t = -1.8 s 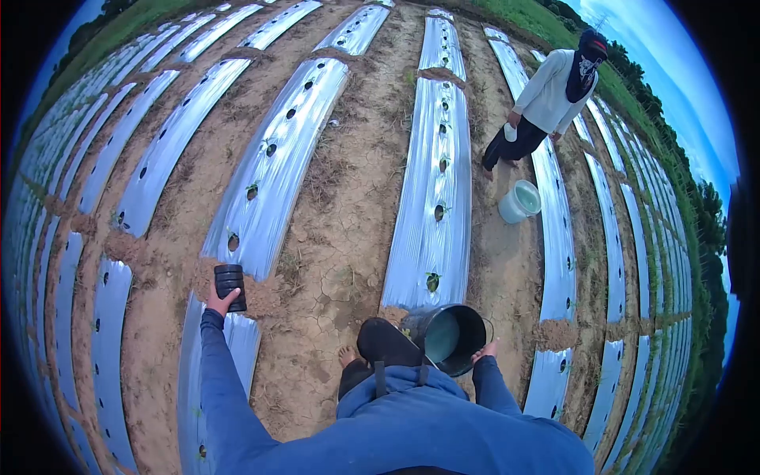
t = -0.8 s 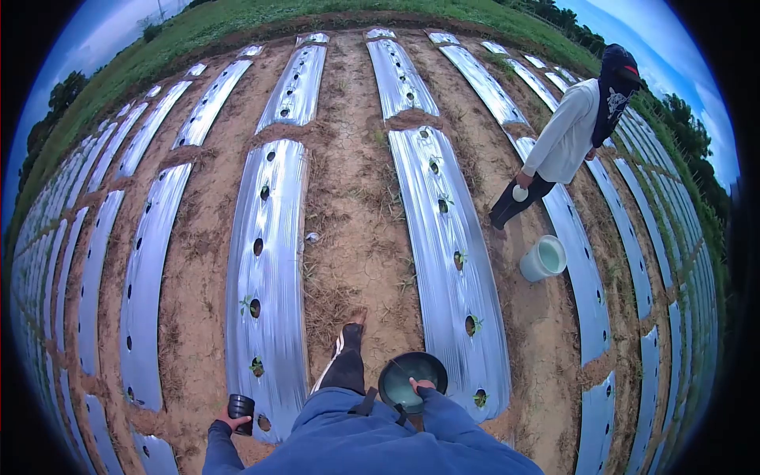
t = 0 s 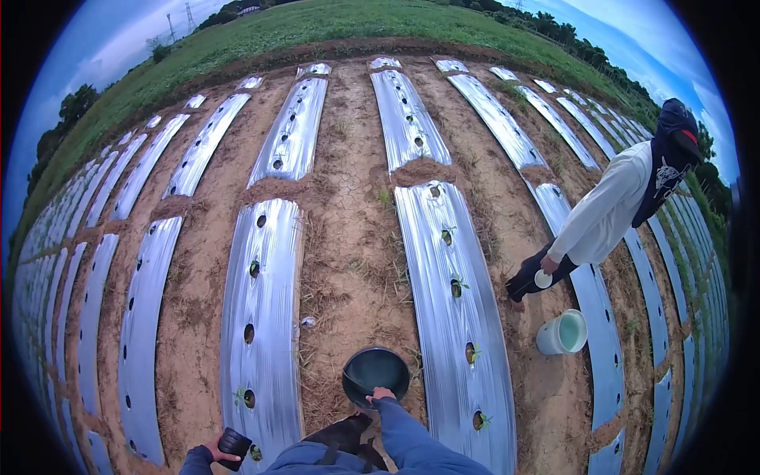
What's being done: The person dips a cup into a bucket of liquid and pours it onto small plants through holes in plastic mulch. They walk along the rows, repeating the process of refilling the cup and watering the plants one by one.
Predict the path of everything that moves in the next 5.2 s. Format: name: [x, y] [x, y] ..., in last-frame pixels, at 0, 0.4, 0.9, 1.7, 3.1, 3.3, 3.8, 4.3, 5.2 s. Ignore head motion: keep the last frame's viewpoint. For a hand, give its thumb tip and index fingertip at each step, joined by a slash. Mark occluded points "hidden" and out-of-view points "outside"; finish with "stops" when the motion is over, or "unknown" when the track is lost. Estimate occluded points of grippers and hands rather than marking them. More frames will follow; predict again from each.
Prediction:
black ribbed plastic cup: [234, 448] [239, 462] [270, 421] [303, 365] [368, 369] [373, 371] [381, 368] [445, 446] outside
black bucket with wire handle: [375, 378] [365, 364] stops
left hand: [238, 461]/[230, 442] [245, 473]/[236, 454] [270, 437]/[262, 405] [297, 379]/[306, 352] [312, 409]/[313, 402] [316, 404]/[317, 398] [331, 407]/[331, 400] outside/[382, 470] outside
right hand: [366, 397]/[375, 392] [357, 393]/[361, 389] [443, 450]/[442, 451] outside [364, 367]/[370, 366] [370, 368]/[371, 368] [371, 373]/[371, 371] [430, 451]/[435, 446] outside

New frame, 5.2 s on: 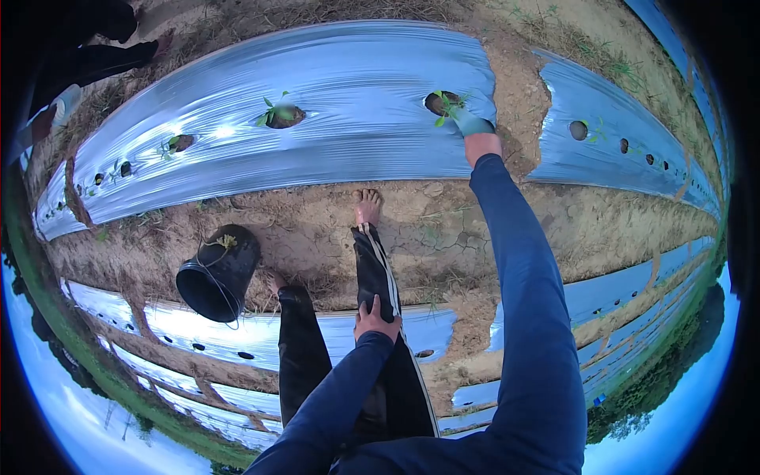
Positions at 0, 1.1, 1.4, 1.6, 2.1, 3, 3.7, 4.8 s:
black ribbed plastic cup: [477, 132] [311, 147] [277, 154] [233, 171] [185, 175] [122, 186] [92, 180] [67, 248]
black bucket with wire handle: [218, 273] [218, 273] [218, 273] [218, 273] [223, 282] [206, 285] [184, 287] [198, 301]
left hand: [397, 319]/[375, 295] [382, 304]/[361, 290] [362, 293]/[346, 281] [313, 270]/[309, 261] [227, 328]/[236, 321] [210, 330]/[214, 327] [188, 323]/[189, 328] [185, 325]/[186, 329]
right hand: [472, 143]/[474, 148] [302, 162]/[314, 156] [272, 171]/[283, 162] [228, 183]/[236, 172] [180, 184]/[186, 174] [124, 195]/[124, 186] [96, 188]/[95, 180] [71, 258]/[68, 241]

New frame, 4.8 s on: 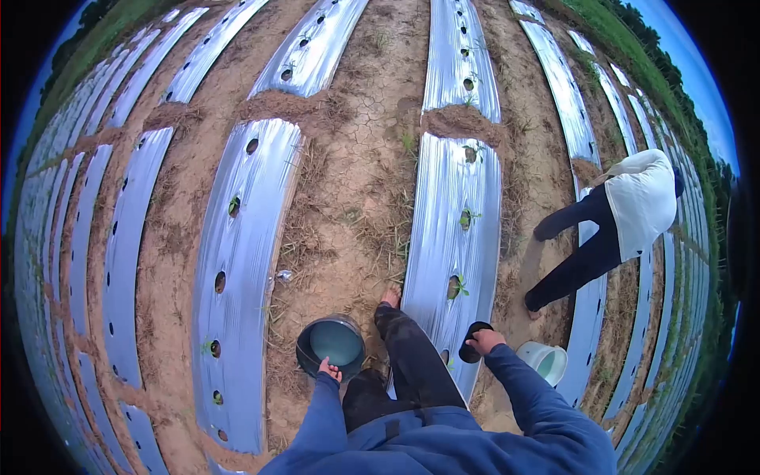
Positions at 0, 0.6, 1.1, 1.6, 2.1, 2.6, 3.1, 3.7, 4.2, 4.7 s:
black ribbed plastic cup: [475, 341] [467, 263] [446, 89] [459, 121] [444, 43] [421, 16] [404, 32] [410, 46] [410, 17] [435, 64]
black bucket with wire handle: [330, 346] [290, 278] [308, 158] [354, 71] [387, 33] [401, 34] stops
left hand: [325, 354]/[326, 364] [287, 274]/[294, 278] [308, 143]/[310, 146] [355, 54]/[355, 56] [387, 16]/[384, 20] [391, 19]/[391, 22] [367, 19]/[367, 25] [368, 21]/[368, 25] [371, 27]/[371, 30] [394, 48]/[392, 57]
right hand: [467, 342]/[477, 341] [456, 269]/[459, 270] [446, 93]/[453, 98] [457, 117]/[461, 123] [444, 42]/[445, 47] [429, 16]/[425, 19] [400, 31]/[402, 33] [406, 44]/[406, 45] [404, 18]/[403, 18] [426, 59]/[426, 60]

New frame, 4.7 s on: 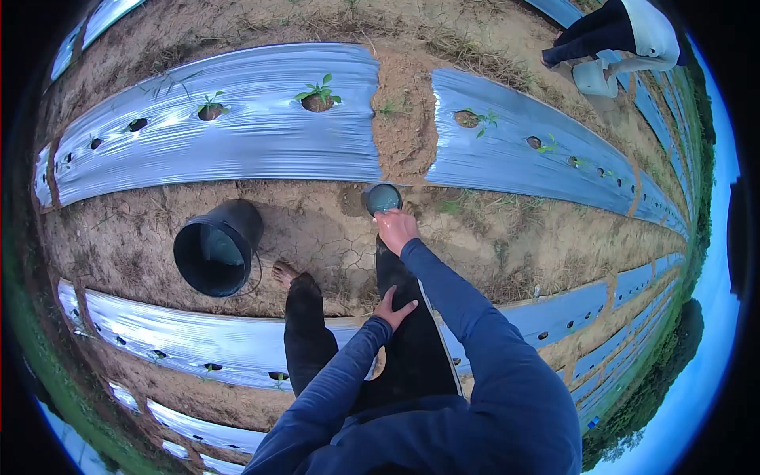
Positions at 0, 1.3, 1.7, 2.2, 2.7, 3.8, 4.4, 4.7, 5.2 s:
black ribbed plastic cup: [382, 201] [453, 128] [374, 124] [328, 120] [233, 131] [159, 142] [135, 133] [129, 140] [106, 187]
black bucket with wire handle: [218, 248] [218, 248] [218, 248] [218, 248] [217, 251] [197, 246] [187, 230] [183, 230] [136, 250]
left hand: [412, 304]/[390, 288] [455, 254]/[442, 252] [429, 231]/[418, 233] [275, 257]/[279, 260] [226, 282]/[242, 285] [212, 274]/[214, 279] [194, 268]/[194, 274] [190, 268]/[188, 273] [138, 275]/[139, 278]
right hand: [380, 222]/[379, 222] [451, 138]/[455, 138] [372, 134]/[378, 130] [317, 128]/[327, 125] [232, 138]/[239, 132] [150, 147]/[159, 137] [126, 141]/[131, 130] [122, 147]/[128, 135] [104, 188]/[106, 180]

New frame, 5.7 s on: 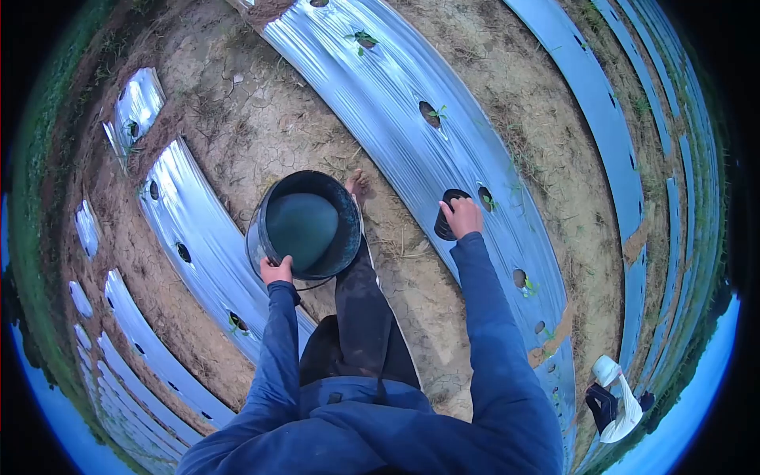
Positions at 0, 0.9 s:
black ribbed plastic cup: [452, 214] [418, 125]
black bucket with wire handle: [306, 226] [314, 118]
left hand: [289, 257]/[278, 258] [281, 141]/[277, 139]
right hand: [443, 204]/[456, 210] [406, 113]/[425, 117]

